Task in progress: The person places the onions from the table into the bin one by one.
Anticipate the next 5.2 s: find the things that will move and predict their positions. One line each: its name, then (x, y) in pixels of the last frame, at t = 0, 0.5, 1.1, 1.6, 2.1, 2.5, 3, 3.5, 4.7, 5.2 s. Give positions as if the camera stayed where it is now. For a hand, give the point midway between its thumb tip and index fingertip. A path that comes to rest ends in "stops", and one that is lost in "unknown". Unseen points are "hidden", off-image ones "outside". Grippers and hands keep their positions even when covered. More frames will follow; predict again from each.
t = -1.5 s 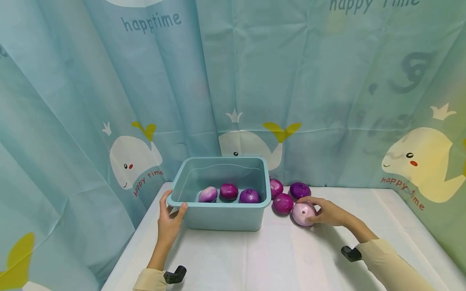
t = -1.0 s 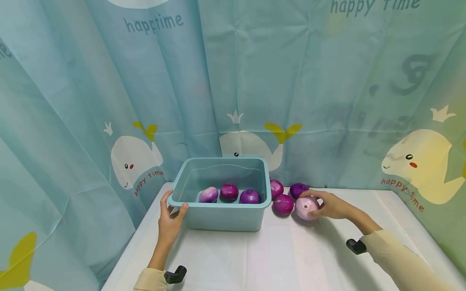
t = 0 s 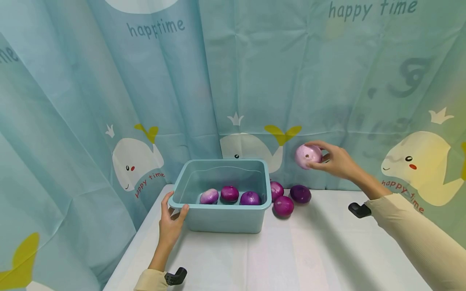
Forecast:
pale pink onion: (308, 156) (298, 152) (258, 155) (230, 162) (225, 170) (232, 198) stops
right hand: (307, 156) (297, 153) (256, 156) (230, 164) (224, 171) (225, 168) (229, 166) (254, 162) (297, 184) (298, 193)

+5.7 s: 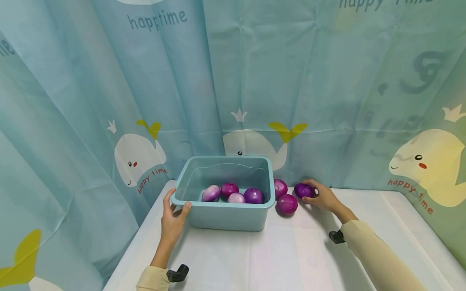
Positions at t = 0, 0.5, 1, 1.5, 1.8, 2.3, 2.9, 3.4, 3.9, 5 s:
dark purple onion: (304, 191) (305, 191) (307, 181) (315, 157) (318, 146) (309, 145) (269, 149) (244, 155) (236, 165) (240, 183)
right hand: (302, 192) (303, 193) (305, 182) (314, 159) (316, 147) (308, 147) (268, 150) (241, 156) (233, 166) (232, 165)

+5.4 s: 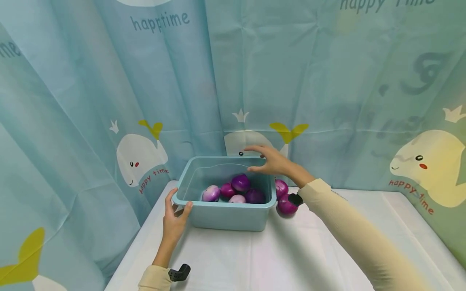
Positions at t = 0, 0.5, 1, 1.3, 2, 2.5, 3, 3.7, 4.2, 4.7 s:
magenta onion: (287, 206) (287, 206) (287, 206) (287, 206) (287, 205) (288, 206) (288, 206) (297, 187) (302, 160) (301, 146)
right hand: (246, 161) (271, 160) (283, 167) (285, 179) (284, 200) (286, 204) (286, 204) (293, 186) (301, 158) (301, 145)

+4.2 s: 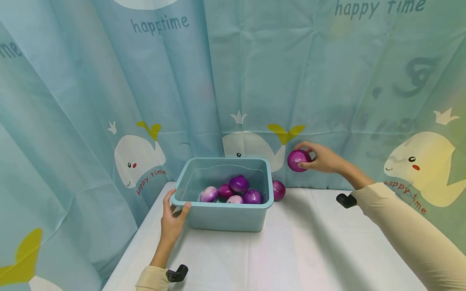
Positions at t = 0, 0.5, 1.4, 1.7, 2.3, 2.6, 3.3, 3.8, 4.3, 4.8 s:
magenta onion: (299, 161) (298, 147) (268, 149) (248, 153) (229, 162) (228, 166) (212, 195) stops
right hand: (297, 159) (298, 146) (266, 148) (246, 152) (226, 161) (223, 165) (221, 163) (227, 158) (253, 153) (283, 157)

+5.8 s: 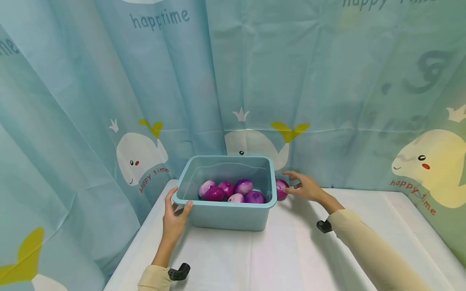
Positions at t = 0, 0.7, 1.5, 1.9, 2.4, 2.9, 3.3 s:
magenta onion with pale streaks: (281, 189) (282, 190) (290, 182) (299, 165) (295, 154) (265, 155) (238, 156)
right hand: (284, 183) (279, 189) (287, 183) (297, 165) (293, 154) (264, 155) (236, 158)

